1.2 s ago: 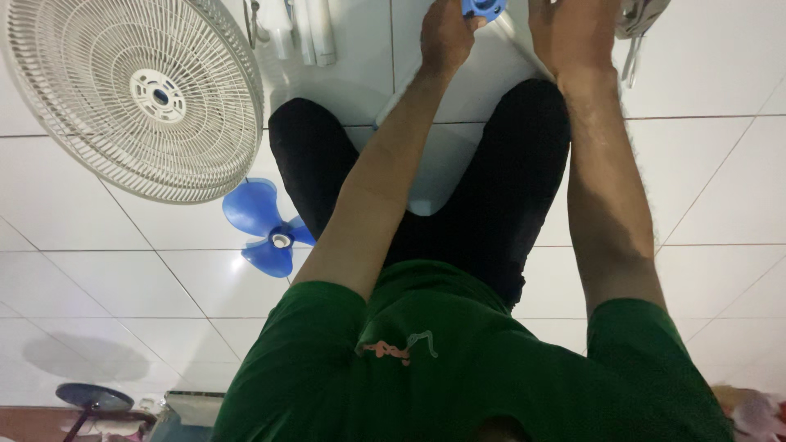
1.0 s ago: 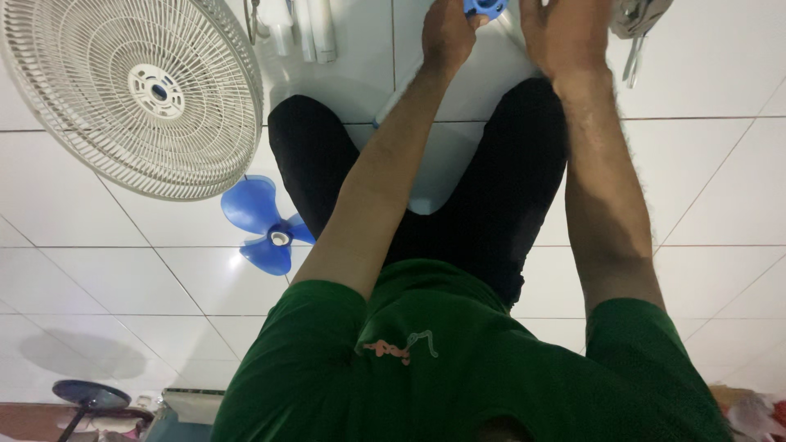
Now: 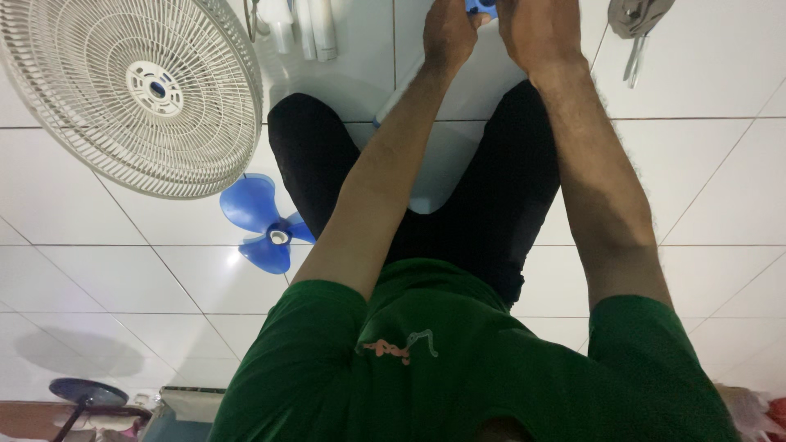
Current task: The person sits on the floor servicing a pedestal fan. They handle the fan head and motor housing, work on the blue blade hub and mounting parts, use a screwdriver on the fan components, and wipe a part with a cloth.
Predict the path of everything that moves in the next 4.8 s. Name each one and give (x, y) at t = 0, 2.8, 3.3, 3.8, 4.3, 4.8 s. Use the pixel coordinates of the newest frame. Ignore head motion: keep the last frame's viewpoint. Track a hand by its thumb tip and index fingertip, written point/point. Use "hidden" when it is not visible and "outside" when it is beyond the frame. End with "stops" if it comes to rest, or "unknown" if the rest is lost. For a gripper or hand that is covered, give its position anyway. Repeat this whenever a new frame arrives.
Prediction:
left hand: (495, 5)/outside (489, 4)/outside (488, 8)/outside outside (488, 0)/outside (479, 4)/(471, 1)
right hand: outside outside/(494, 3) (492, 6)/(493, 4) outside/(487, 8) (482, 0)/(485, 6) outside/(486, 9)

